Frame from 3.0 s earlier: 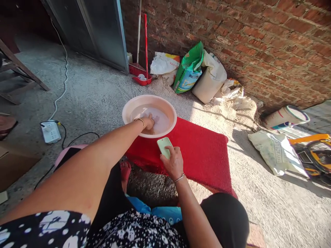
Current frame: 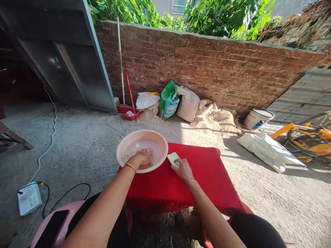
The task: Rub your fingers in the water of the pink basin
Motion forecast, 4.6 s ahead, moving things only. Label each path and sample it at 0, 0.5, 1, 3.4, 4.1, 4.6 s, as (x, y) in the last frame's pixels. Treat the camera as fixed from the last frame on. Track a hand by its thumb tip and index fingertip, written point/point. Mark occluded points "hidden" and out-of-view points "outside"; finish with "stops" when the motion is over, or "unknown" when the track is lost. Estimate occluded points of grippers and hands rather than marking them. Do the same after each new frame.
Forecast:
light green scrub brush: (174, 160) (175, 152) (189, 149) (210, 169) (225, 170) (217, 175)
right hand: (174, 166)/(176, 162) (174, 159)/(176, 154) (187, 154)/(191, 151) (206, 173)/(210, 170) (220, 171)/(226, 170) (215, 180)/(218, 176)

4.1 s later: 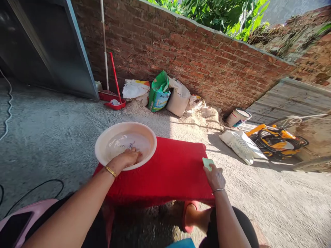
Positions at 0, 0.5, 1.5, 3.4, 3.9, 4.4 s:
light green scrub brush: (208, 165) (202, 170) (185, 178) (163, 187) (142, 188) (170, 176)
left hand: (138, 157)/(140, 156) (139, 158)/(140, 156) (141, 156)/(139, 156) (138, 162)/(142, 156) (132, 162)/(136, 156) (132, 165)/(139, 159)
right hand: (205, 166)/(209, 165) (199, 174)/(202, 170) (184, 185)/(186, 178) (161, 197)/(164, 188) (141, 199)/(145, 189) (167, 184)/(171, 179)

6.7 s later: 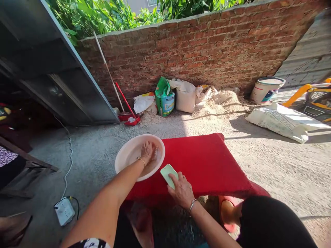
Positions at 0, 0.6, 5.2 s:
light green scrub brush: (170, 176) (176, 155) hidden
right hand: (169, 185)/(170, 174) (174, 163)/(175, 157) unknown

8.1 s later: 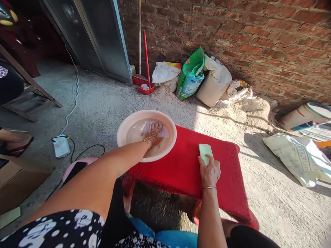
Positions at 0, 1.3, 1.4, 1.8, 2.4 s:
light green scrub brush: (206, 154) (208, 157) (193, 154) (214, 159) (208, 157)
right hand: (201, 158)/(206, 155) (201, 159)/(206, 158) (190, 158)/(194, 156) (207, 160)/(213, 159) (202, 159)/(207, 158)

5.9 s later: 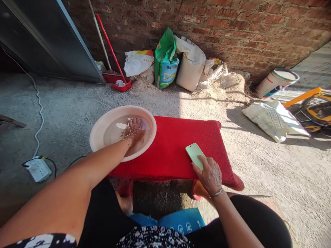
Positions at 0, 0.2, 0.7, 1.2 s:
light green scrub brush: (196, 156) (200, 155) (220, 158) (191, 153)
right hand: (192, 163)/(197, 157) (196, 162)/(201, 157) (214, 162)/(220, 159) (187, 160)/(192, 155)

